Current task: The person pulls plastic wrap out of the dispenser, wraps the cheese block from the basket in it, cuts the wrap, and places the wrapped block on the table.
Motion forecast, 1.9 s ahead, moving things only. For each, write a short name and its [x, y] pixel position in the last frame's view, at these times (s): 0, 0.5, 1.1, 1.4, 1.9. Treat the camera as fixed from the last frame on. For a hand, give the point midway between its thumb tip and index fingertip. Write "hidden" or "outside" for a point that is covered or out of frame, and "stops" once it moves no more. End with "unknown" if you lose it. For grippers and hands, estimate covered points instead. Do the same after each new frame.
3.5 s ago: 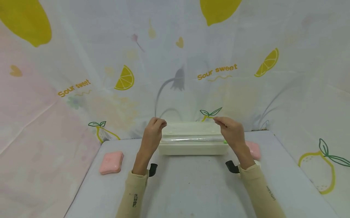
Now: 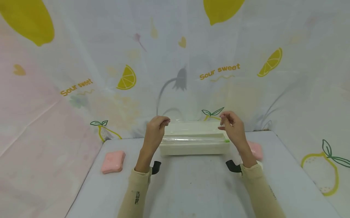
left hand: [166, 122] [162, 115] [159, 112] [154, 119] unknown
right hand: [218, 117] [224, 113] [232, 111] [226, 123] unknown

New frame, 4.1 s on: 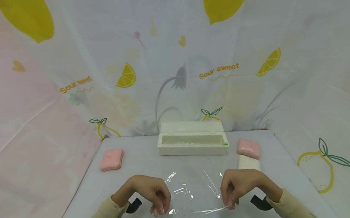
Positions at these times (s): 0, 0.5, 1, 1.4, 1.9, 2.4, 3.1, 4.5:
pink square block: [112, 160] [112, 160] [112, 160] [112, 160] [112, 160] [115, 158] [116, 159] [182, 174]
left hand: [159, 213] outside outside [159, 202] [125, 152] [111, 159] [112, 159] [177, 183]
right hand: [226, 208] outside outside stops

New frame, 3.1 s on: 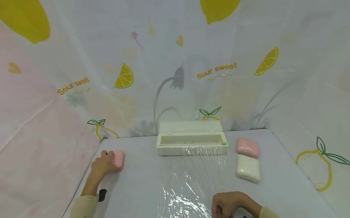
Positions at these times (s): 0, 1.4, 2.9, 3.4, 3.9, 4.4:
pink square block: [115, 160] [181, 175] [194, 188] stops
left hand: [111, 160] [176, 183] [188, 198] unknown
right hand: outside outside outside outside outside [217, 204]

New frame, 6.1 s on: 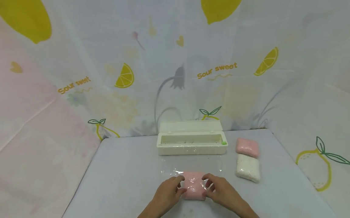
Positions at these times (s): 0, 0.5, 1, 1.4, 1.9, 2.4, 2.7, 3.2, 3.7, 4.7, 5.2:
pink square block: [194, 185] [194, 185] [193, 171] [192, 161] [192, 159] stops
clear plastic wrap sheet: [194, 174] [194, 173] [193, 165] [191, 158] [192, 156] [195, 157] [195, 158] [193, 153] stops
green cutter slider: [224, 143] [224, 143] [224, 143] [224, 143] [224, 143] [224, 143] [224, 143] [224, 143] [224, 143] [223, 143] [216, 142]
left hand: [182, 186] [186, 191] [184, 170] [186, 156] [187, 152] [185, 152] [184, 152] [186, 150] [213, 144] [217, 143] [208, 144]
right hand: [200, 187] [198, 193] [199, 170] [197, 155] [197, 151] [213, 145] [217, 141] stops

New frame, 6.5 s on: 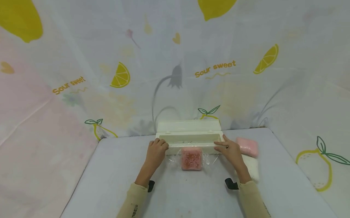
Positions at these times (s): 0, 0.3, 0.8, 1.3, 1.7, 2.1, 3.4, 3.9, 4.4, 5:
pink square block: [191, 159] [191, 159] [191, 159] [191, 159] [191, 162] [192, 163] [193, 182] [192, 190] stops
clear plastic wrap sheet: [191, 157] [191, 157] [192, 159] [190, 161] [190, 163] [191, 164] [190, 185] [190, 194] stops
left hand: [164, 148] [166, 151] [170, 155] [177, 161] [177, 164] [178, 164] [182, 168] [187, 174] [181, 173] [185, 204]
right hand: [213, 146] [212, 148] [208, 153] [203, 157] [200, 164] [202, 165] [194, 197] [188, 208] [200, 213] [197, 203]

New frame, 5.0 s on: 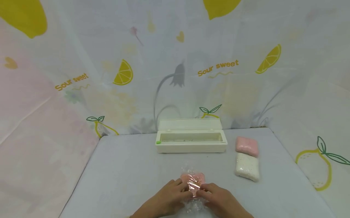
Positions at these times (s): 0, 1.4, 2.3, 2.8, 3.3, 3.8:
left hand: [186, 202] [187, 188] [189, 195] [191, 195] [201, 200] [193, 192]
right hand: [198, 201] [195, 191] [192, 191] [199, 189] [211, 180] [211, 181]

